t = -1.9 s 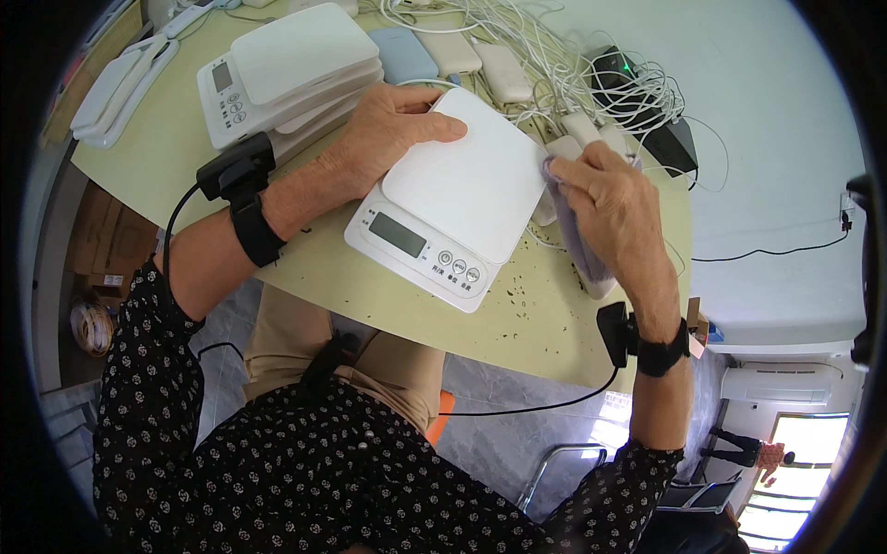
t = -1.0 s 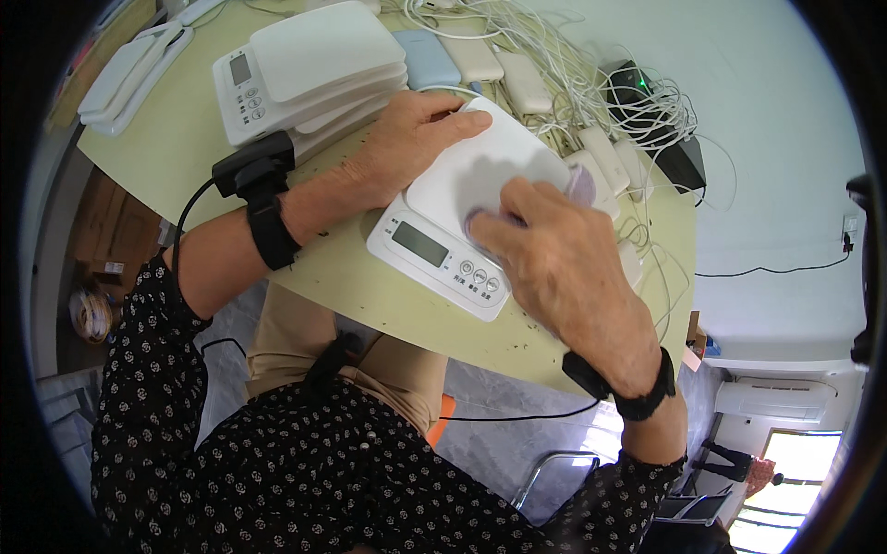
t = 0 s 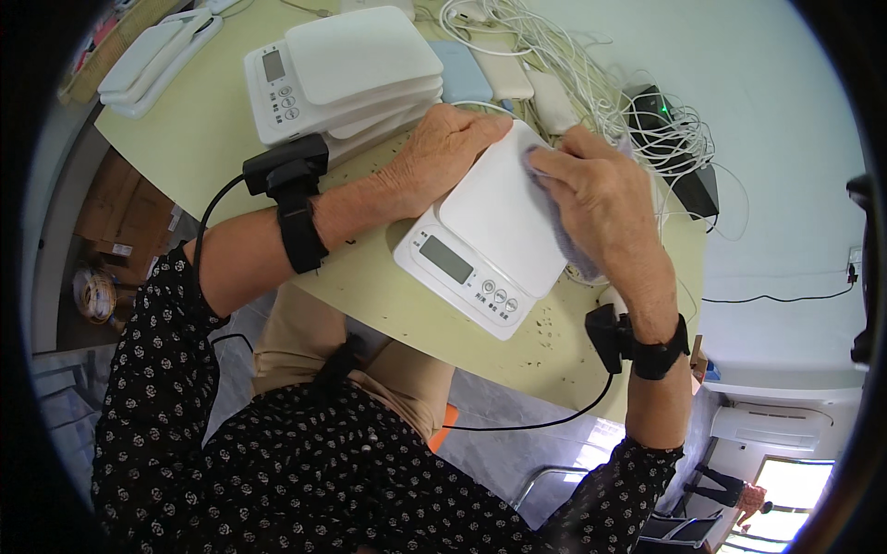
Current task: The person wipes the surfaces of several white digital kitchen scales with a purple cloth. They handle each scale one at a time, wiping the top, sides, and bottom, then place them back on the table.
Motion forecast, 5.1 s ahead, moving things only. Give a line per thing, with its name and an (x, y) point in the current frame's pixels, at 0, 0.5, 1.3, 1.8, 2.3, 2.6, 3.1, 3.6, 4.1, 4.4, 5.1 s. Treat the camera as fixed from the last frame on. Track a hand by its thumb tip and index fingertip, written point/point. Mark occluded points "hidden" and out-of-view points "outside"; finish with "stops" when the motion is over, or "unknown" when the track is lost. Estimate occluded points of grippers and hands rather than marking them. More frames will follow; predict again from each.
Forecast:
white digital kitchen scale: (495, 227) (496, 230) (501, 234) (498, 231) (501, 234) (512, 201) (554, 146) (549, 165) (553, 197) (537, 153) (559, 161)
purple cloth: (571, 215) (546, 192) (568, 205) (564, 295) (639, 247) (618, 212) (619, 235) (613, 237) (624, 234) (592, 245) (596, 275)
left hand: (504, 124)/(505, 152) (501, 130)/(506, 150) (502, 136)/(503, 150) (499, 134)/(500, 141) (518, 166)/(520, 156) (518, 123)/(523, 134) (551, 103)/(553, 91) (546, 120)/(550, 80) (550, 155)/(562, 92) (532, 105)/(541, 65) (562, 116)/(556, 69)
right hand: (556, 175)/(548, 171) (510, 196)/(492, 179) (557, 152)/(545, 145) (555, 278)/(545, 260) (669, 201)/(666, 180) (636, 173)/(632, 148) (640, 200)/(644, 177) (641, 204)/(648, 176) (653, 201)/(651, 186) (616, 202)/(613, 182) (633, 208)/(619, 191)

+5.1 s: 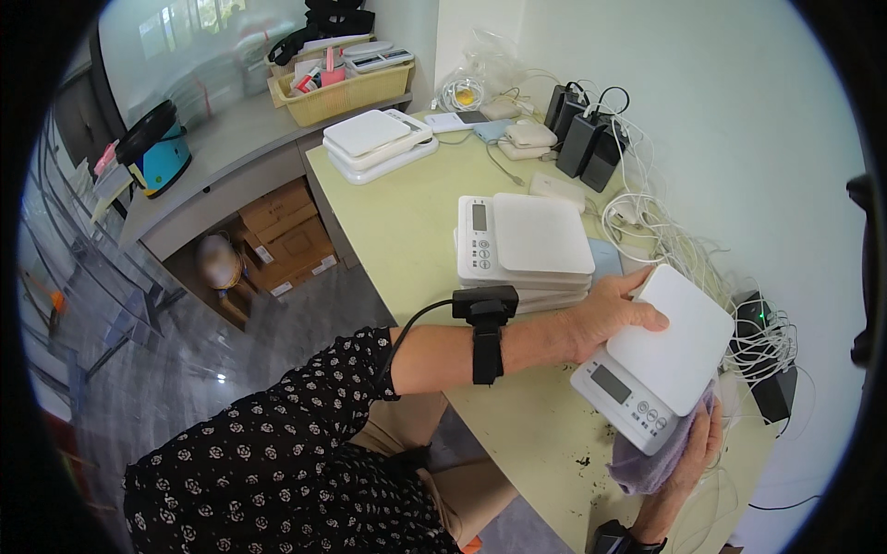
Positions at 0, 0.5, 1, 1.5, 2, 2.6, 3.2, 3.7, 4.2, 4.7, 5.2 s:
white digital kitchen scale: (656, 357) (649, 373) (647, 400) (651, 380) (654, 356) (652, 394) (650, 390) (652, 357) (617, 421) (605, 413) (700, 359)
purple cloth: (657, 457) (666, 456) (688, 456) (671, 456) (640, 461) (688, 452) (678, 456) (637, 457) (650, 459) (663, 459) (677, 460)
left hand: (665, 323)/(673, 282) (663, 343)/(673, 294) (663, 372)/(682, 334) (665, 350)/(681, 308) (663, 322)/(671, 275) (665, 366)/(685, 320) (661, 364)/(684, 313) (662, 326)/(678, 284) (638, 416)/(686, 362) (632, 409)/(676, 359) (670, 276)/(681, 295)
right hand: (703, 404)/(698, 390) (710, 410)/(707, 392) (724, 415)/(721, 398) (712, 416)/(711, 404) (696, 412)/(691, 391) (702, 425)/(722, 404) (715, 422)/(718, 406) (701, 417)/(696, 404) unknown

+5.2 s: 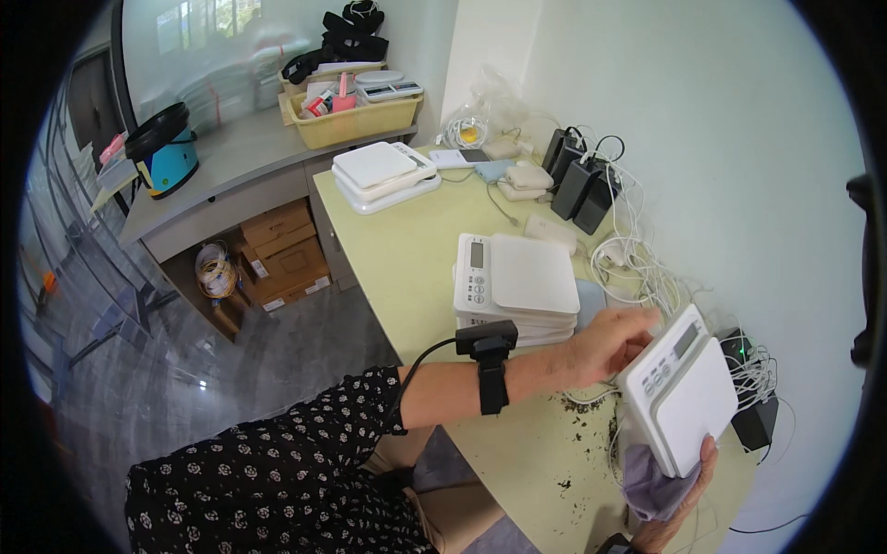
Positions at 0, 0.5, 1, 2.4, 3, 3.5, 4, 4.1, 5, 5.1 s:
white digital kitchen scale: (678, 392) (690, 383) (683, 375) (691, 363) (687, 363) (694, 398) (677, 370) stops
purple cloth: (656, 485) (650, 470) (638, 460) (646, 461) (635, 458) (684, 483) (633, 451) (637, 454) (699, 467) (696, 466)
left hand: (652, 316)/(661, 333) (674, 358)/(661, 347) (679, 375)/(685, 365) (680, 378)/(689, 360) (678, 371)/(687, 358) (679, 401)/(689, 387) (659, 353)/(666, 344) (661, 355)/(668, 346) (664, 347)/(665, 342) (664, 345)/(665, 338)
right hand: (714, 438)/(693, 418) (713, 434)/(700, 418) (702, 433)/(695, 414) (697, 443)/(698, 424) (672, 446)/(704, 425) (733, 448)/(724, 426) (689, 423)/(689, 401) (692, 425)/(693, 403) (741, 440)/(751, 423) (738, 441)/(747, 427)

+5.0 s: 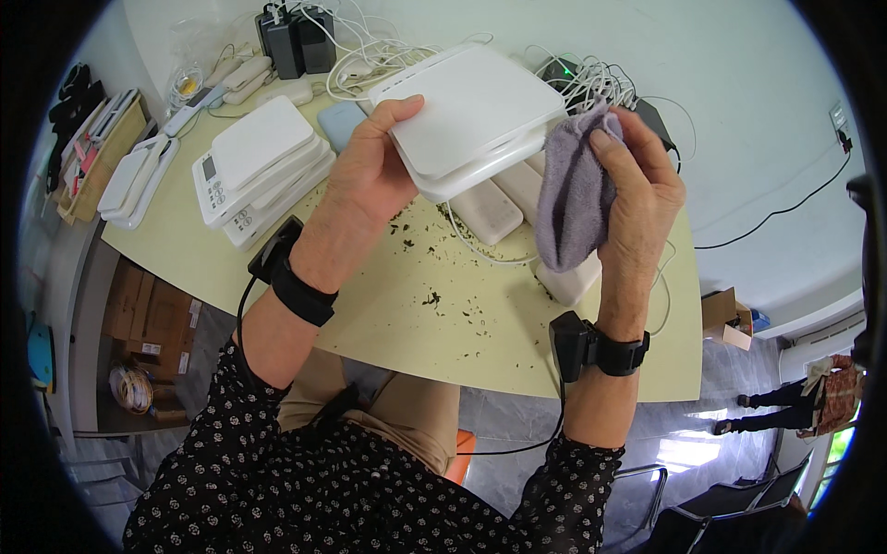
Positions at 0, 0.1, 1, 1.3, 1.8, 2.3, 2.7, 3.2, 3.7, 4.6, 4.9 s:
white digital kitchen scale: (467, 118) (464, 115) (454, 109) (455, 111) (455, 113) (457, 118) (461, 118) (478, 135) (456, 126) (500, 177) (478, 151)
purple cloth: (575, 190) (570, 191) (562, 214) (563, 218) (540, 215) (549, 216) (552, 209) (560, 219) (527, 212) (590, 218) (566, 218)
left hand: (416, 96)/(432, 96) (413, 93)/(429, 93) (409, 81)/(418, 69) (401, 81)/(414, 71) (401, 81)/(410, 69) (405, 82)/(414, 74) (404, 83)/(415, 74) (418, 100)/(432, 102) (409, 86)/(420, 83) (474, 149)/(481, 147) (445, 122)/(456, 121)
right hand: (604, 130)/(605, 109) (601, 134)/(603, 116) (577, 141)/(575, 139) (570, 140)/(567, 138) (546, 149)/(552, 148) (566, 146)/(573, 137) (580, 128)/(572, 130) (587, 127)/(584, 129) (568, 131)/(565, 133) (597, 138)/(594, 138) (581, 138)/(579, 142)

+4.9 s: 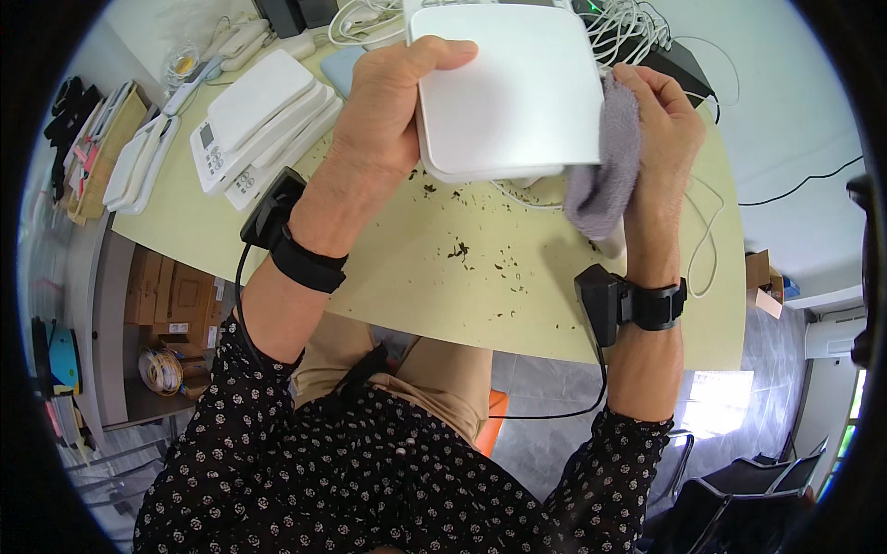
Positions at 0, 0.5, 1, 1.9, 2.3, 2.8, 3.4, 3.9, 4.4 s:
white digital kitchen scale: (504, 80) (537, 129) (505, 93) (513, 103) (516, 115) (532, 146) (510, 122) (476, 77) (526, 138)
purple cloth: (610, 159) (642, 156) (602, 170) (607, 168) (617, 166) (631, 164) (612, 169) (576, 174) (636, 158)
left hand: (462, 48)/(476, 49) (517, 108)/(525, 98) (476, 73)/(491, 69) (490, 86)/(495, 84) (492, 89)/(500, 89) (514, 118)/(523, 111) (490, 94)/(501, 91) (452, 54)/(467, 54) (510, 113)/(519, 103)
right hand: (622, 69)/(619, 76) (651, 76)/(649, 79) (614, 72)/(615, 78) (615, 76)/(617, 81) (621, 78)/(621, 84) (642, 78)/(640, 81) (622, 76)/(619, 82) (590, 81)/(589, 87) (641, 79)/(637, 84)

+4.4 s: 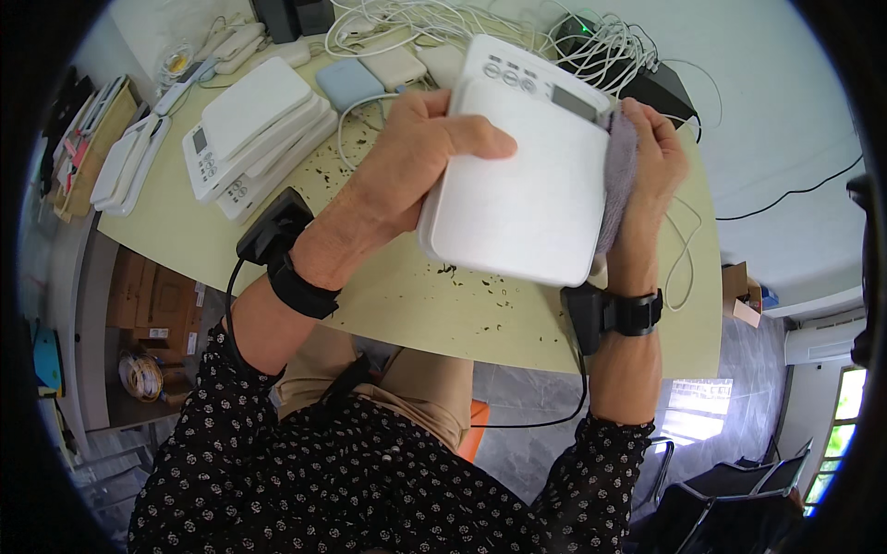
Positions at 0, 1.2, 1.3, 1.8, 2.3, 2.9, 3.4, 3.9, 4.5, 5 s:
white digital kitchen scale: (517, 162) (456, 83) (449, 78) (445, 70) (446, 69) (433, 63) (439, 68) (435, 67) (452, 77) (478, 91)
purple cloth: (618, 180) (590, 170) (583, 173) (558, 181) (553, 182) (521, 163) (520, 175) (516, 170) (528, 168) (551, 184)
left hand: (504, 139)/(512, 127) (401, 48)/(418, 52) (398, 45)/(411, 47) (414, 44)/(422, 45) (422, 45)/(421, 43) (400, 38)/(408, 43) (416, 43)/(416, 36) (400, 38)/(403, 37) (429, 53)/(431, 54) (464, 74)/(462, 67)
right hand: (628, 104)/(624, 108) (627, 98)/(618, 98) (618, 98)/(610, 98) (587, 99)/(581, 101) (585, 95)/(572, 94) (548, 106)/(560, 85) (546, 111)/(552, 92) (544, 105)/(552, 82) (567, 105)/(568, 92) (603, 99)/(591, 93)

